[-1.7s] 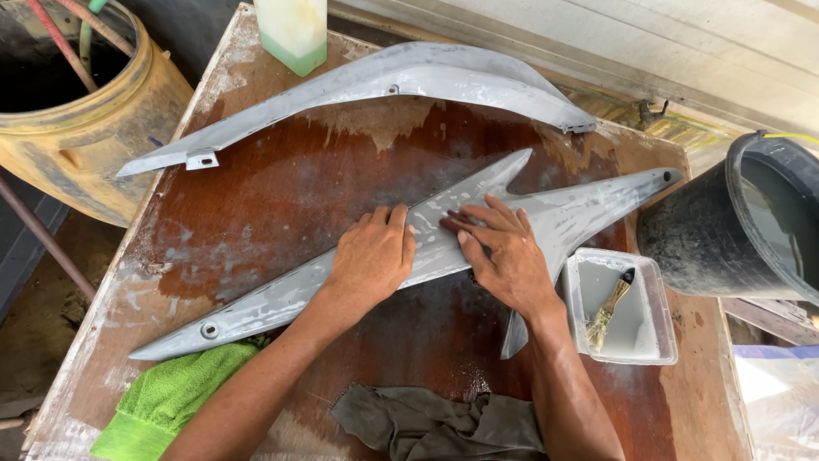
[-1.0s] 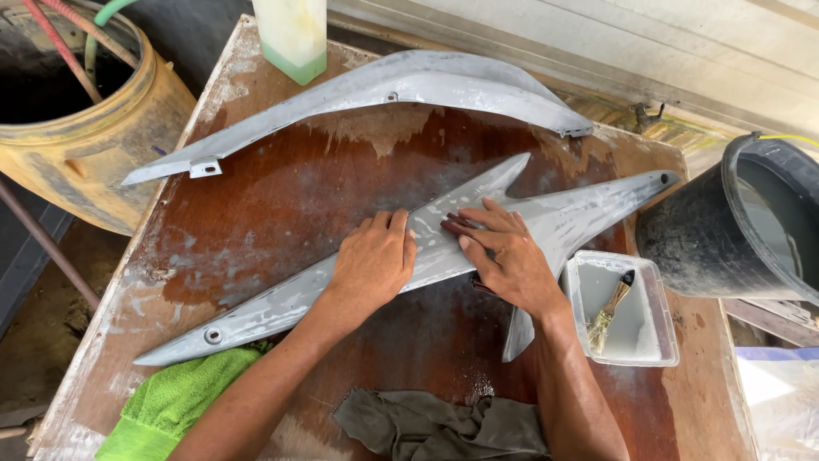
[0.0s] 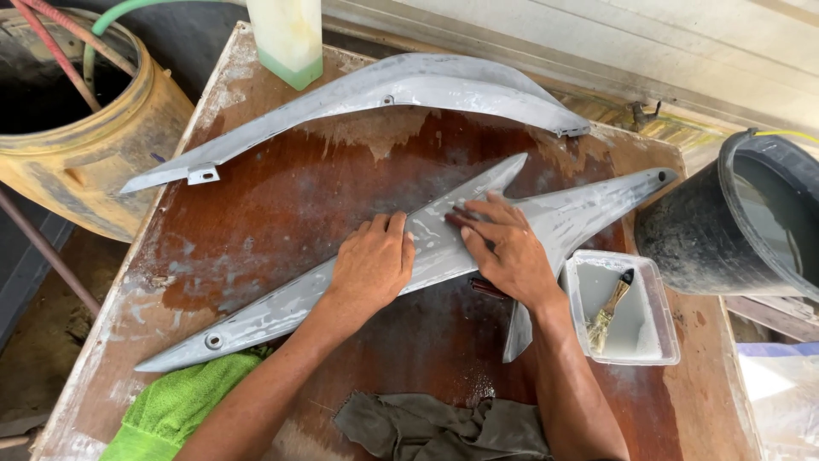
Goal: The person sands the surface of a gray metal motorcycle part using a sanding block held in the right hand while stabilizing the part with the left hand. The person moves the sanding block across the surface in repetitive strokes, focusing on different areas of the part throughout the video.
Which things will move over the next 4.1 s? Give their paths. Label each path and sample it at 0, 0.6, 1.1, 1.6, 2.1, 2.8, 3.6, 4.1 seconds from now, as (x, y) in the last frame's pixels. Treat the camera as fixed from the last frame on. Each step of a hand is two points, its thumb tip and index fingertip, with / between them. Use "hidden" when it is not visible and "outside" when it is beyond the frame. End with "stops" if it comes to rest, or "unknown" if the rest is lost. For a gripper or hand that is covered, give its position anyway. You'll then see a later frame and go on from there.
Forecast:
small dark red sanding block: (459, 220) (468, 202) (443, 213) (436, 219) (432, 212) (436, 218) (471, 196) (472, 219)
right hand: (464, 232)/(453, 225) (467, 213)/(464, 204) (447, 231)/(437, 217) (443, 232)/(435, 225) (437, 226)/(427, 212) (443, 230)/(435, 223) (471, 203)/(463, 200) (471, 231)/(463, 223)

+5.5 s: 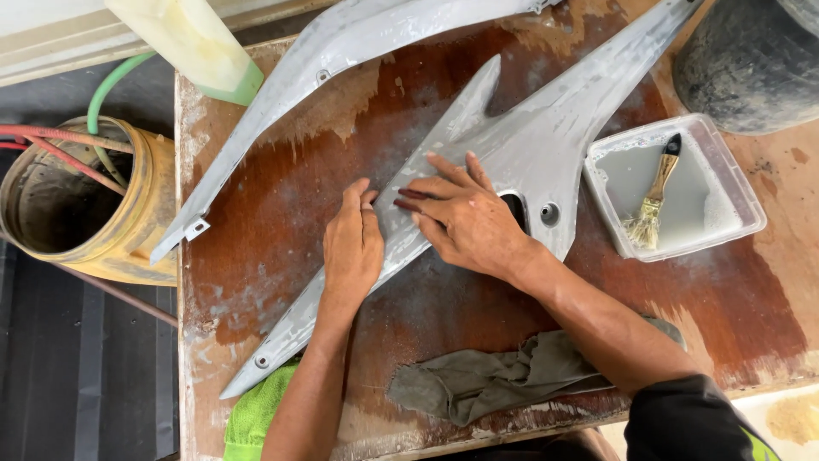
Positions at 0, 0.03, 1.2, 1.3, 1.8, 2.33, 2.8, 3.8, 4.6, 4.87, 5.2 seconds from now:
small dark red sanding block: (411, 200) (409, 206) (399, 219) (397, 210) (395, 191) (400, 196) (395, 192) (421, 161) (449, 177) (434, 192) (444, 193)
left hand: (364, 211)/(367, 182) (363, 211)/(367, 182) (364, 212)/(369, 186) (364, 213)/(368, 185) (364, 215)/(367, 186) (367, 216)/(369, 186) (370, 218)/(369, 187) (373, 217)/(369, 187) (404, 223)/(392, 197) (394, 216)/(380, 193) (421, 220)/(412, 191)
right hand: (417, 218)/(406, 207) (416, 220)/(405, 210) (408, 237)/(405, 233) (405, 227)/(398, 218) (404, 205)/(399, 199) (406, 209)/(402, 203) (402, 208)/(399, 200) (426, 176)/(418, 167) (446, 201)/(447, 179) (434, 217)/(430, 192) (452, 221)/(446, 196)

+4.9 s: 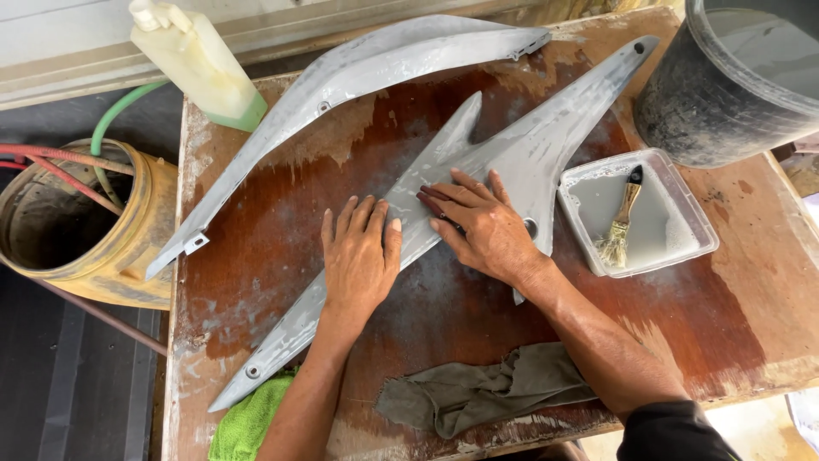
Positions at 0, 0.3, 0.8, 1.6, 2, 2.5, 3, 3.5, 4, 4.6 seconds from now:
small dark red sanding block: (433, 200) (442, 200) (507, 201) (598, 202) (606, 192) (442, 190) (424, 211) (450, 183) (466, 171) (442, 205)
left hand: (396, 222)/(383, 203) (420, 226)/(412, 201) (600, 220)/(587, 187) (594, 238)/(582, 230) (584, 223)/(577, 205) (405, 217)/(389, 190) (402, 224)/(388, 198) (405, 223)/(390, 199) stops
right hand: (433, 222)/(429, 200) (449, 225)/(443, 203) (595, 217)/(579, 184) (603, 211)/(597, 197) (609, 201)/(613, 195) (445, 203)/(436, 194) (421, 219)/(424, 227) (451, 194)/(452, 199) (466, 182)/(474, 191) (436, 244)/(434, 200)

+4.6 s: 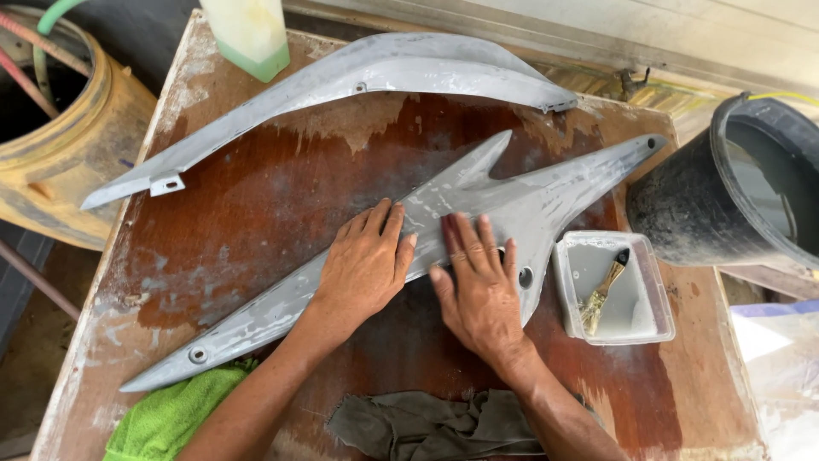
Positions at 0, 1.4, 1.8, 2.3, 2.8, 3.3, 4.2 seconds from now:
small dark red sanding block: (452, 232) (440, 225) (410, 234) (401, 240) (404, 234) (398, 248) (401, 223)
left hand: (411, 238)/(397, 206) (377, 226)/(386, 201) (375, 213)/(384, 201) (374, 214)/(382, 204) (372, 214)/(381, 205) (369, 213)/(380, 205) (362, 203)/(382, 216)
right hand: (434, 269)/(445, 223) (435, 241)/(435, 234) (411, 247)/(413, 244) (402, 259)/(401, 258) (411, 244)/(410, 247) (402, 265)/(397, 268) (407, 239)/(404, 236)

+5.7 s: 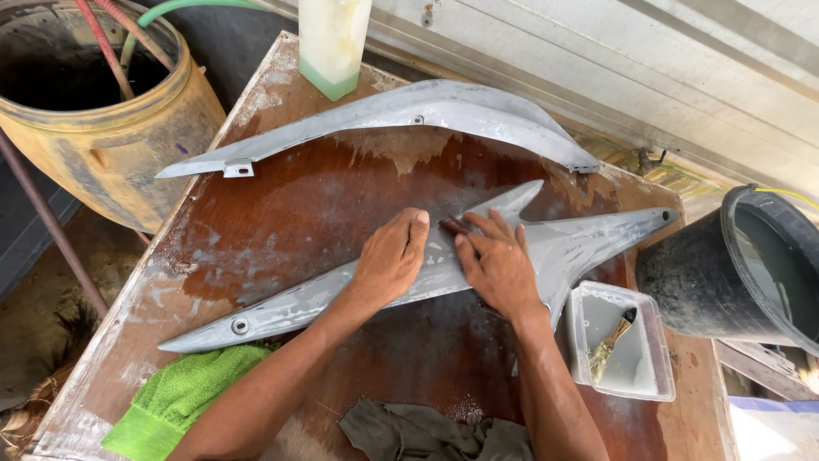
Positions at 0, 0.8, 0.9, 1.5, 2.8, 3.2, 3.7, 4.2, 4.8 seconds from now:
small dark red sanding block: (453, 227) (461, 221) (449, 228) (454, 234) (421, 246) (449, 243) (433, 257) (452, 253) (438, 258)
left hand: (420, 213)/(424, 235) (422, 212)/(424, 234) (421, 213)/(424, 234) (422, 213)/(425, 234) (391, 193)/(417, 203) (399, 195)/(420, 203) stops
right hand: (458, 240)/(456, 245) (464, 233)/(462, 237) (454, 243)/(448, 242) (458, 248)/(455, 252) (420, 261)/(418, 258) (447, 258)/(442, 246) (432, 271)/(428, 266) (450, 261)/(450, 265) (435, 269)/(433, 272)

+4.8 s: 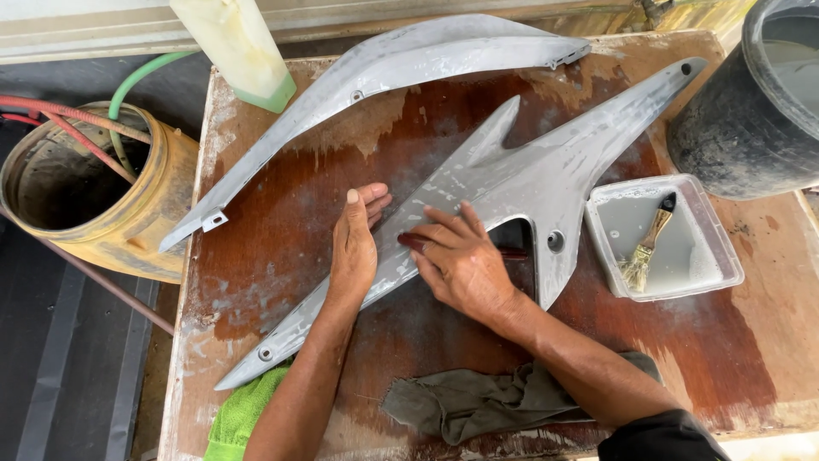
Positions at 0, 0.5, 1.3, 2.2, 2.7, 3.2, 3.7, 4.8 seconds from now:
small dark red sanding block: (412, 239) (422, 232) (418, 232) (404, 242) (403, 233) (423, 218) (433, 214) (441, 211)
right hand: (412, 253)/(415, 254) (422, 242)/(427, 244) (419, 246)/(416, 239) (404, 260)/(405, 253) (406, 247)/(405, 245) (423, 232)/(429, 235) (434, 225)/(438, 227) (441, 223)/(446, 227)

